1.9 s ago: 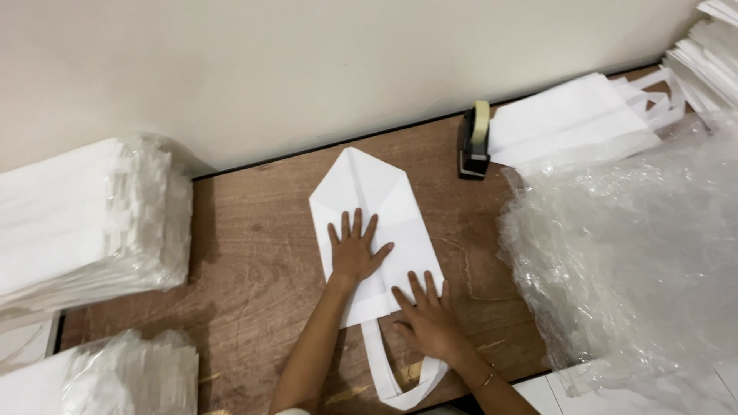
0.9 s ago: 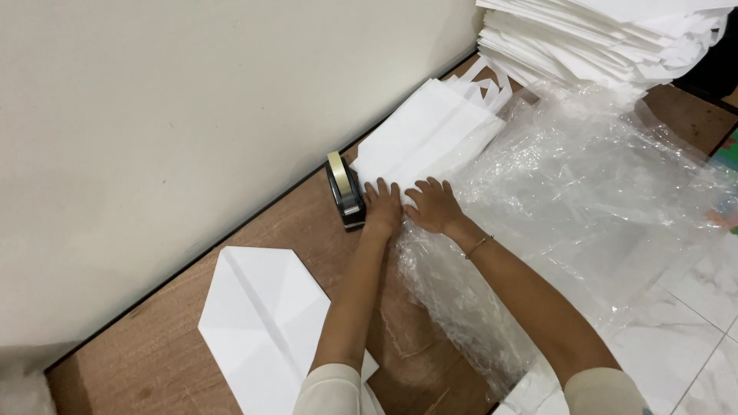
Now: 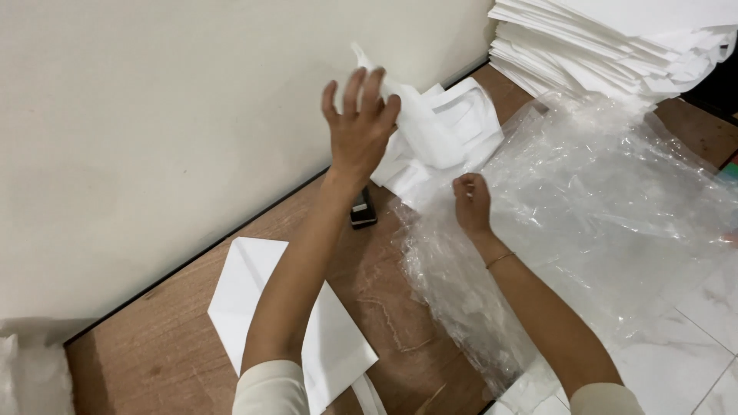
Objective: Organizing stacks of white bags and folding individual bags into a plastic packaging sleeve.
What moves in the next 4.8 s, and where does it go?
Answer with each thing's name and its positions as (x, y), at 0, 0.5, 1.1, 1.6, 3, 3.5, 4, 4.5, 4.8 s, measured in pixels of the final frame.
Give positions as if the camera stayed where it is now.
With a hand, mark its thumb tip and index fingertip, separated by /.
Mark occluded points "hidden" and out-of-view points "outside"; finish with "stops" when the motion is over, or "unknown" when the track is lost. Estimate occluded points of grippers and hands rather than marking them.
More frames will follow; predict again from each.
white tote bag: (421, 121) (250, 275) (257, 376) (282, 345) (280, 324) stops
white tote bag: (409, 179) (409, 179) (409, 179) (409, 179) (409, 179) (437, 143) (438, 146) (442, 137) (456, 94)
left hand: (365, 95)/(386, 104) (160, 194)/(153, 188) (116, 338)/(148, 311) (222, 334)/(211, 320) (279, 263)/(271, 250) (393, 175)/(383, 173) (389, 184)/(378, 182) (411, 198)/(409, 194) (348, 168)/(393, 166)
right hand: (457, 182)/(459, 181) (342, 371)/(336, 267) (357, 376)/(340, 373) (345, 374)/(357, 330) (388, 272)/(385, 241) (397, 182)/(391, 153) (385, 186)/(374, 170) (440, 99)/(439, 87) (501, 88)/(528, 77)

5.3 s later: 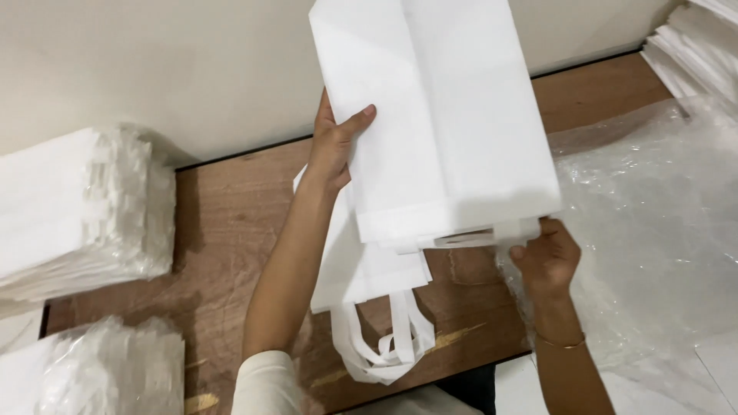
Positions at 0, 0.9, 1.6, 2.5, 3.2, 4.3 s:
white tote bag: (438, 121) (352, 230) (357, 225) stops
left hand: (373, 107)/(353, 75) (310, 228)/(298, 211) (347, 198)/(326, 173) (370, 195)/(347, 176) (374, 217)/(353, 197) (375, 229)/(355, 204)
right hand: (515, 249)/(531, 232) (415, 343)/(412, 322) (395, 291)/(404, 252) (372, 318)/(369, 281) (374, 319)/(372, 292) (378, 282)/(383, 257)

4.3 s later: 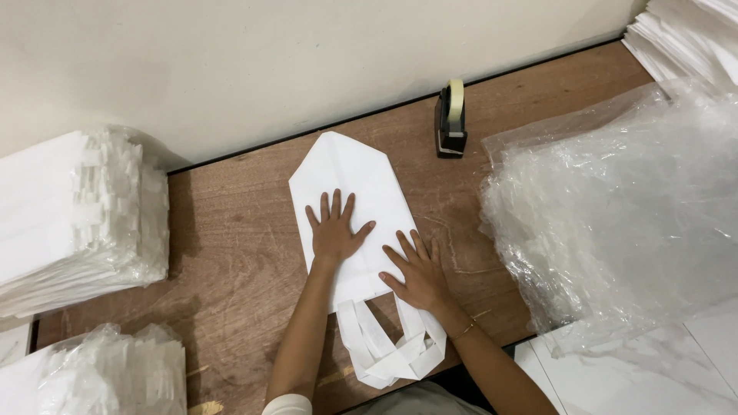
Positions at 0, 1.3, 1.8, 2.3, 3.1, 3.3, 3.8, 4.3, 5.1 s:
stack of clear plastic sleeves: (617, 213) (663, 212) (666, 212) (653, 219) (684, 261) (677, 254) (663, 264) (664, 255) (670, 252)
left hand: (374, 221)/(353, 197) (549, 150)/(522, 124) (548, 178)/(542, 147) (538, 184)/(536, 149) (556, 212)/(553, 174) (559, 211)/(560, 173) (555, 214)/(556, 179) (568, 202)/(547, 177) (577, 199)/(561, 168)
right hand: (381, 272)/(383, 248) (656, 303)/(706, 319) (642, 280)/(693, 301) (641, 284)/(694, 297) (653, 337)/(710, 355) (675, 343)/(719, 367) (655, 345)/(667, 347) (706, 346)/(692, 345) (702, 325)/(715, 348)

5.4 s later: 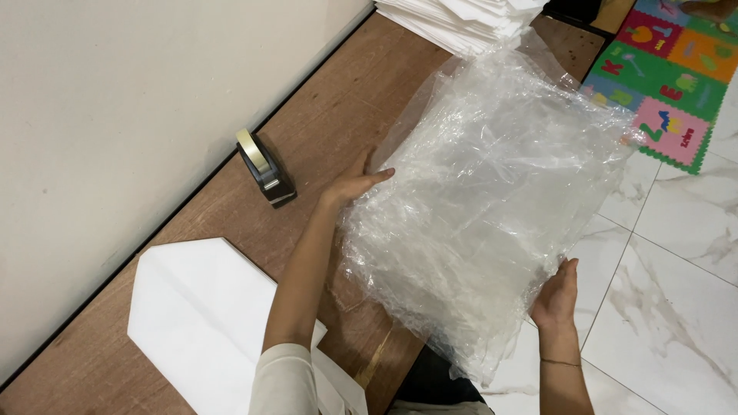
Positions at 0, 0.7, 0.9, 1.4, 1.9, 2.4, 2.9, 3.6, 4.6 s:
black tape dispenser: (265, 168) (265, 168) (265, 168) (265, 168) (265, 168) (265, 168) (265, 168) (265, 168) (305, 105)
left hand: (398, 172)/(371, 151) (398, 191)/(372, 157) (387, 174)/(362, 151) (398, 200)/(385, 168) (382, 188)/(359, 160) (394, 177)/(373, 154) (394, 190)/(385, 162) (235, 225)/(227, 217) (322, 124)/(305, 121)
right hand: (578, 263)/(556, 251) (569, 258)/(558, 254) (584, 264)/(569, 256) (537, 250)/(556, 244) (570, 259)/(561, 247) (566, 258)/(565, 251) (524, 250)/(554, 234) (308, 229)/(321, 167) (319, 135)/(326, 110)

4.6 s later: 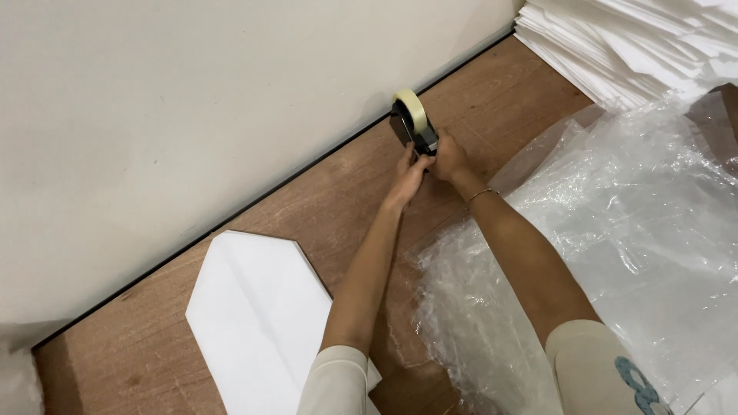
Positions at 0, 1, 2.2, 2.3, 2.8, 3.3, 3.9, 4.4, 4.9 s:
white tote bag: (265, 323) (265, 323) (265, 323) (265, 323) (265, 348) (272, 340) (348, 216) (333, 210) (324, 218)
stack of clear plastic sleeves: (594, 259) (581, 286) (578, 267) stops
left hand: (436, 156)/(412, 144) (513, 259)/(506, 223) (369, 255)/(363, 228) (292, 281)/(275, 256) (201, 380)/(175, 374) (215, 362)/(191, 340) (318, 212)/(299, 182) (272, 246)/(234, 226) (278, 261)/(248, 239)
right hand: (420, 159)/(434, 134) (641, 363)/(648, 353) (689, 360)/outside (730, 346)/outside (306, 365)/(330, 307) (307, 344)/(329, 315) (338, 254)/(354, 252) (318, 255)/(336, 249) (402, 172)/(426, 147)

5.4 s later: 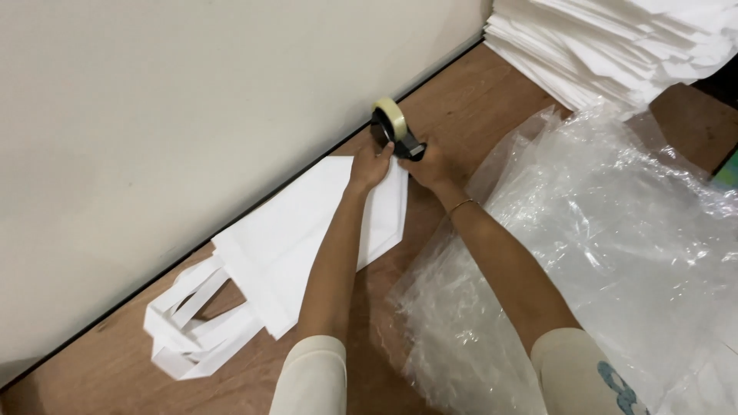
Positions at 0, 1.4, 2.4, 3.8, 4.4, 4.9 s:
white tote bag: (306, 242) (358, 191) (368, 189) stops
stack of clear plastic sleeves: (571, 265) (571, 265) (565, 284) (250, 393) outside outside
black tape dispenser: (397, 130) (444, 106) stops
left hand: (397, 133)/(380, 130) (307, 229)/(280, 220) (512, 268)/(482, 212) outside outside outside
right hand: (398, 163)/(413, 148) (420, 144)/(434, 118) (658, 343)/(664, 343) outside/(265, 372) (253, 414)/(276, 331) outside/(254, 380)

